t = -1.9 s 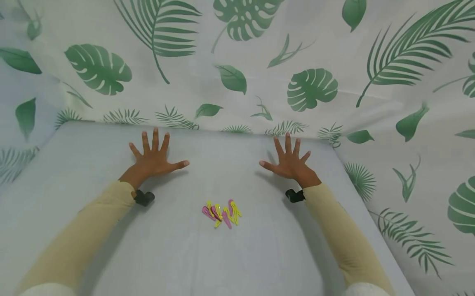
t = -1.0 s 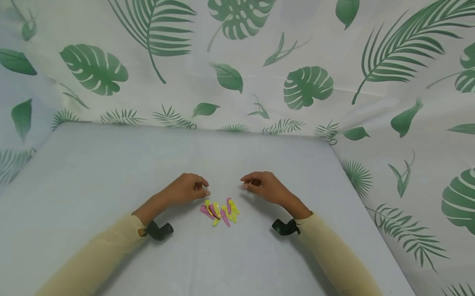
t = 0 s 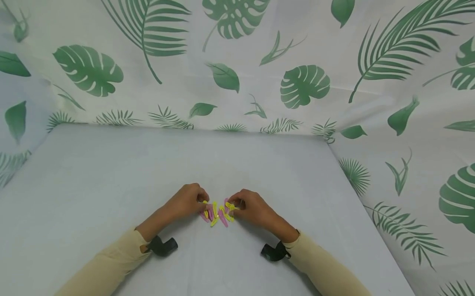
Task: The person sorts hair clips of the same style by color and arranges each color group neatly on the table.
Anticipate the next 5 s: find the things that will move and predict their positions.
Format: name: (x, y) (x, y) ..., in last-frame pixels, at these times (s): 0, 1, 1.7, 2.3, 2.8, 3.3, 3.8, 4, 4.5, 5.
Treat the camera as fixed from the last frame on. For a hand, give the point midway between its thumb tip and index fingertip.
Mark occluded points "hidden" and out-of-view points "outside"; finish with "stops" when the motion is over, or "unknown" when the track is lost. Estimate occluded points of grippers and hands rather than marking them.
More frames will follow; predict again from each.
yellow hair clip: (206, 205) (203, 179) (208, 161) stops
yellow hair clip: (231, 207) (233, 190) (230, 173) (221, 166) (217, 162) stops
left hand: (217, 204) (213, 177) (216, 157) (217, 157) (216, 156) (218, 160) stops
right hand: (237, 208) (239, 185) (236, 168) (230, 160) (226, 158) (225, 155) (229, 160) (233, 165) (237, 184) (239, 197)

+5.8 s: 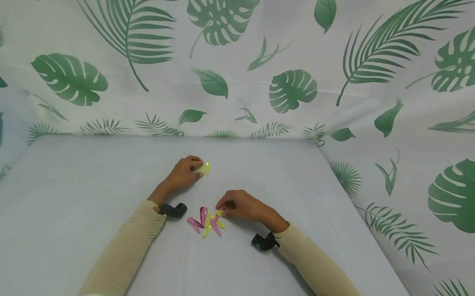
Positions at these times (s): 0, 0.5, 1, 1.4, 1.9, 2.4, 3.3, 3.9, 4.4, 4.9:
yellow hair clip: (221, 214) (220, 208) (224, 195) (222, 185) (216, 174) (216, 168) stops
right hand: (228, 211) (229, 207) (231, 191) (229, 181) (225, 169) (225, 164) (224, 163) (227, 167) (225, 176) (221, 190)

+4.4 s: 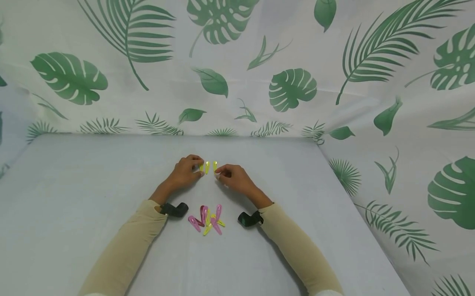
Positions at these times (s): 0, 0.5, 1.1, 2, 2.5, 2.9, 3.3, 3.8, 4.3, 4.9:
yellow hair clip: (209, 218) (209, 218) (209, 218) (209, 212) (211, 206) (216, 195) (221, 182) (220, 173) (222, 168) (222, 167)
right hand: (225, 175) (221, 189) (218, 203) (215, 212) (216, 202) (222, 190) (228, 177) (229, 169) (230, 164) (230, 163)

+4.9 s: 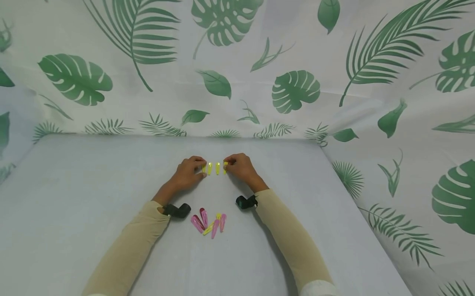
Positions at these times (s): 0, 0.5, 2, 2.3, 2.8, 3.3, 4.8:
yellow hair clip: (218, 218) (218, 218) (218, 218) (218, 218) (218, 218) (220, 219) (225, 209)
right hand: (233, 165) (234, 161) (229, 197) (227, 204) (226, 212) (226, 219) (230, 203)

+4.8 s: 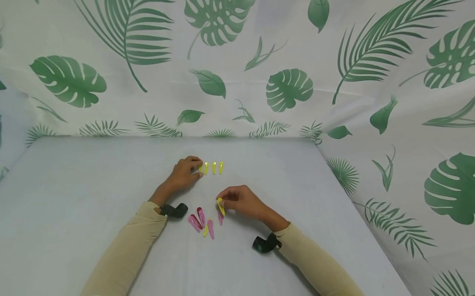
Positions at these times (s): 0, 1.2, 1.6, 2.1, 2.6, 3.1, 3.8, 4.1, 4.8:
yellow hair clip: (221, 206) (232, 179) (229, 173) (229, 167) stops
right hand: (227, 201) (238, 174) (237, 168) (236, 163) (235, 163) (235, 164) (234, 165) (225, 172) (219, 195)

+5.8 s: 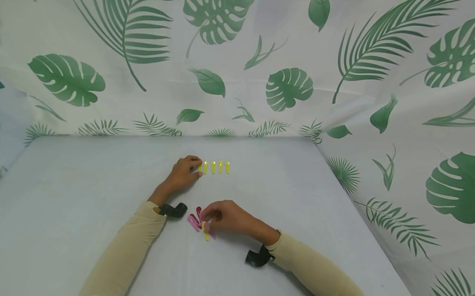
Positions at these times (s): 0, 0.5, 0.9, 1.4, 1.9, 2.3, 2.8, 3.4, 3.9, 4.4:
yellow hair clip: (206, 232) (207, 231) (208, 229) (209, 221) (213, 212) (217, 204) (225, 194) (234, 179) (235, 170) (236, 166)
right hand: (212, 224) (213, 229) (214, 226) (214, 219) (216, 211) (222, 202) (229, 191) (239, 174) (241, 165) (243, 162)

